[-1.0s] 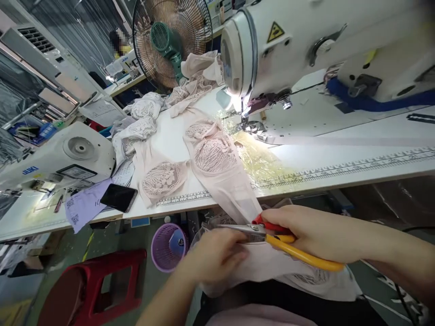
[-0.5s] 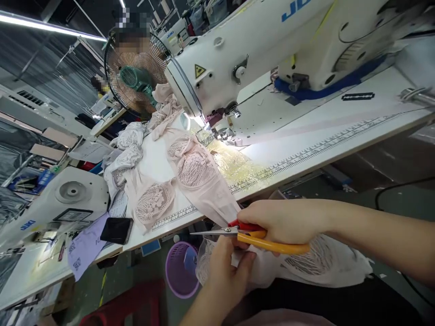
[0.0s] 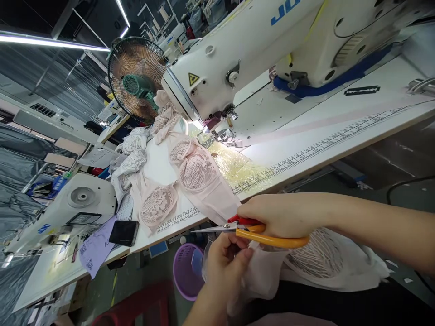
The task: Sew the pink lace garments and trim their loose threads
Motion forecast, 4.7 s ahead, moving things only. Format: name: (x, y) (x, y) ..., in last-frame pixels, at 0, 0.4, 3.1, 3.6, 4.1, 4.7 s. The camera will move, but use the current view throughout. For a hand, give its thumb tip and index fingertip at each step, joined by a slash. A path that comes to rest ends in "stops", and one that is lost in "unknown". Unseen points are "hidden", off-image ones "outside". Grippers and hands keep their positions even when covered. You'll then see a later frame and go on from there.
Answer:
red and yellow handled scissors: (250, 233) (247, 232) hidden hidden (296, 269) (306, 269)
pink lace bra: (289, 263) (290, 264) (279, 278) (285, 274) (285, 282) (249, 278)
left hand: (253, 249)/(243, 252) (250, 246)/(242, 246) (245, 272)/(250, 262) (252, 276)/(251, 272) (271, 277)/(269, 283) (212, 273)/(222, 276)

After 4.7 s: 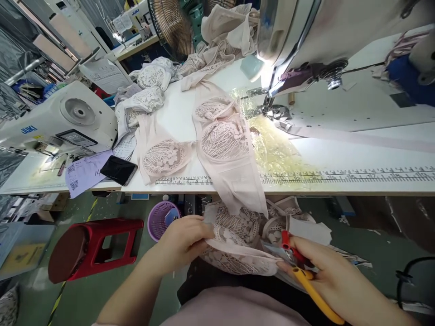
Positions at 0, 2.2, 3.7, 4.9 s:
red and yellow handled scissors: (300, 269) hidden (352, 162) (352, 162)
pink lace bra: (239, 255) (294, 280) (237, 247) (224, 250)
left hand: (207, 239)/(215, 245) (294, 253)/(289, 254) (215, 215)/(207, 215) (200, 230)/(199, 231)

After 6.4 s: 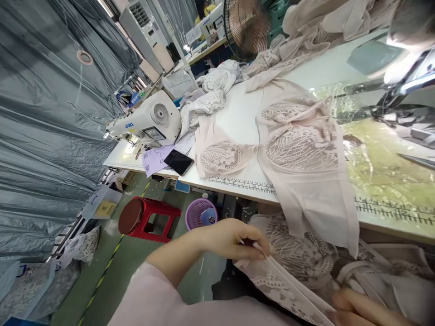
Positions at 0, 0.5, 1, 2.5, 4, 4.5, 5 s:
pink lace bra: (282, 288) (293, 301) (296, 284) (311, 290) (291, 277) (284, 278) (334, 307)
left hand: (271, 263)/(268, 266) (255, 316)/(237, 315) (264, 266)/(263, 274) (252, 248)/(265, 246) (300, 249)/(275, 243) (283, 237)/(265, 238) (348, 287)/(320, 281)

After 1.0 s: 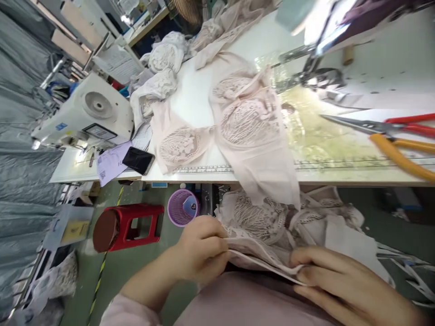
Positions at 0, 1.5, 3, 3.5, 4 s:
pink lace bra: (258, 257) (269, 261) (252, 258) (246, 260) (287, 270)
left hand: (229, 253)/(229, 262) (218, 238)/(227, 234) (253, 231)/(237, 226) (239, 222)/(228, 224) (293, 252)/(275, 250)
right hand: (300, 280)/(298, 286) (317, 282)/(294, 264) unknown

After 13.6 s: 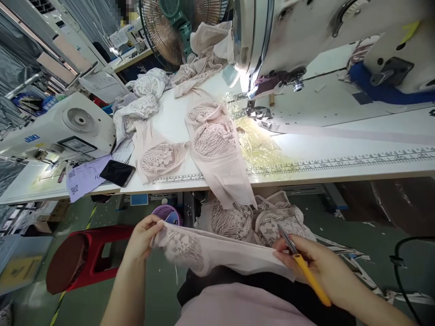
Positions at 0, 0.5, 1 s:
red and yellow handled scissors: (300, 262) (303, 241) hidden
pink lace bra: (217, 251) (238, 235) (260, 242)
left hand: (164, 223)/(159, 226) (196, 196)/(195, 198) (279, 240)/(275, 237)
right hand: (276, 251)/(283, 258) (286, 241)/(290, 243) unknown

